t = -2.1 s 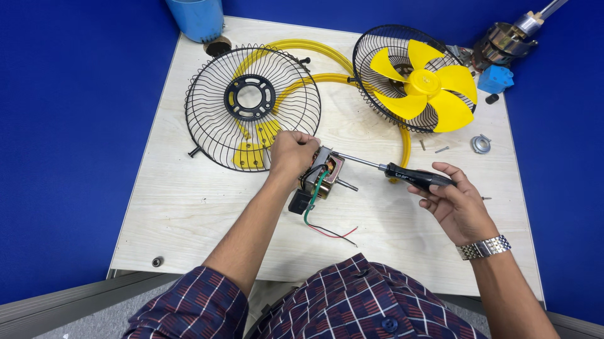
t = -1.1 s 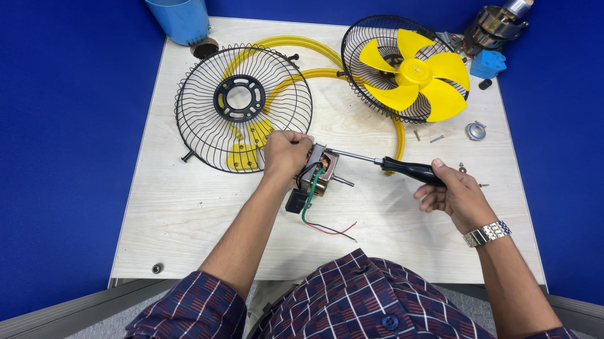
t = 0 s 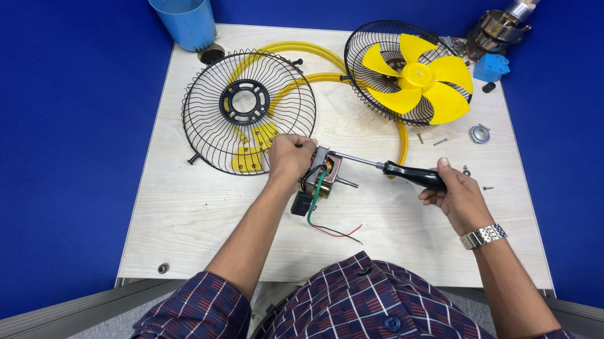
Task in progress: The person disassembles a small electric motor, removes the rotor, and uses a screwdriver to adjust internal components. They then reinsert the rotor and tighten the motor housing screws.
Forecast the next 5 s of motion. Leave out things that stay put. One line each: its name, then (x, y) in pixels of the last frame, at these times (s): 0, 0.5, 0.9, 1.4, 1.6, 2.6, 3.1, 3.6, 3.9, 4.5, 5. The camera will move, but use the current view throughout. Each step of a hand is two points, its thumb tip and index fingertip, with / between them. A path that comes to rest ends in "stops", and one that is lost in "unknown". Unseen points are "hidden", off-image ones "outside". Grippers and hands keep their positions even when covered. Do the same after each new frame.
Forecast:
right hand: (442, 164)/(427, 173) (436, 176)/(431, 172) (437, 174)/(425, 169) (439, 169)/(432, 183) (443, 165)/(427, 181) (432, 182)/(430, 163) (435, 172)/(429, 180) (426, 182)/(424, 164) (433, 172)/(428, 172) (433, 173)/(432, 164) (434, 166)/(427, 183)

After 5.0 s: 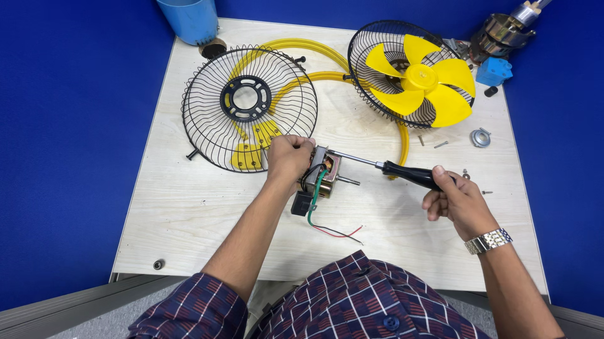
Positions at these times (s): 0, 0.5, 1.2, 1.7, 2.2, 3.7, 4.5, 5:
right hand: (436, 170)/(428, 187) (440, 169)/(428, 174) (437, 179)/(432, 164) (442, 163)/(429, 177) (448, 171)/(436, 178) (441, 171)/(433, 180) (441, 169)/(435, 181) (440, 169)/(438, 163)

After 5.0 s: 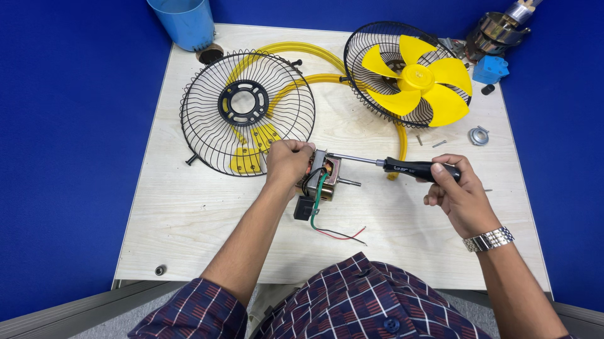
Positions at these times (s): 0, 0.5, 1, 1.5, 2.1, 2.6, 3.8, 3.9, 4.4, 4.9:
right hand: (437, 168)/(435, 162) (437, 167)/(428, 182) (436, 168)/(431, 171) (436, 173)/(429, 165) (436, 171)/(429, 187) (435, 179)/(433, 171) (430, 183)/(429, 166) (429, 181)/(427, 167) (434, 177)/(431, 167) (434, 173)/(429, 163)

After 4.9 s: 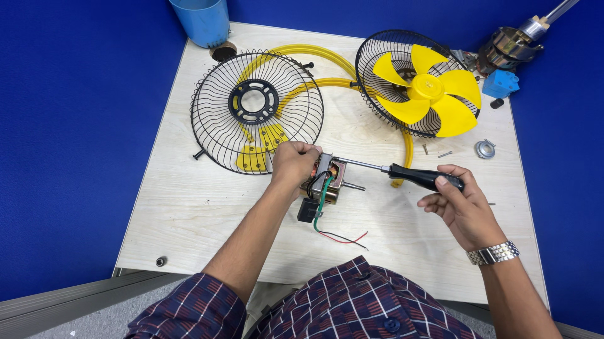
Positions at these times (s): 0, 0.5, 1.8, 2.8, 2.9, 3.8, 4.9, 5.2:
left hand: (320, 150)/(321, 157) (320, 150)/(321, 156) (320, 151)/(321, 155) (322, 149)/(322, 155) (323, 150)/(323, 156) (348, 195)/(319, 149) (342, 197)/(322, 150) (344, 200)/(326, 151)
right hand: (443, 182)/(438, 172) (441, 182)/(432, 197) (443, 179)/(439, 163) (448, 171)/(439, 175) (450, 166)/(436, 179) (444, 172)/(431, 182) (443, 179)/(436, 199) (451, 173)/(437, 190)

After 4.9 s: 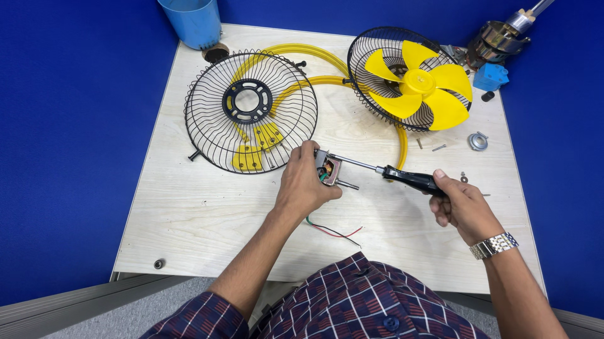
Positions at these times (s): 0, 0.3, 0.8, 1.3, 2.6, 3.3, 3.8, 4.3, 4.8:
right hand: (437, 174)/(431, 195) (445, 168)/(432, 185) (445, 170)/(434, 184) (445, 172)/(431, 174) (450, 161)/(433, 181) (451, 159)/(440, 189) (447, 163)/(438, 188) (444, 178)/(437, 178) (455, 162)/(432, 180)

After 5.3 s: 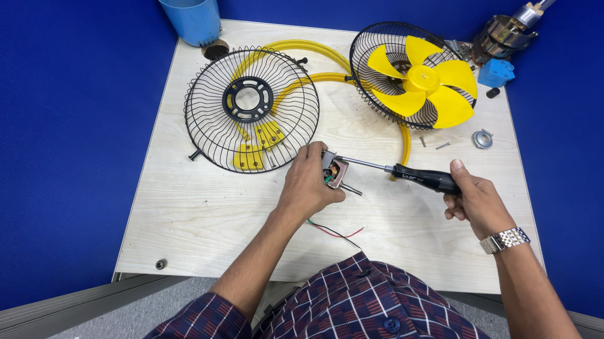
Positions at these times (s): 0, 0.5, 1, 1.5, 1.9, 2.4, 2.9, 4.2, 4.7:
black-handled screwdriver: (406, 173) (407, 173) (407, 169) (406, 171) (406, 169) (405, 174) (402, 184) (397, 191) (396, 193)
right hand: (455, 164)/(447, 193) (451, 166)/(443, 194) (460, 160)/(446, 176) (452, 172)/(445, 192) (452, 166)/(447, 181) (444, 181)/(443, 183) (444, 184)/(440, 205) (420, 198)/(416, 206) (413, 203)/(415, 208)

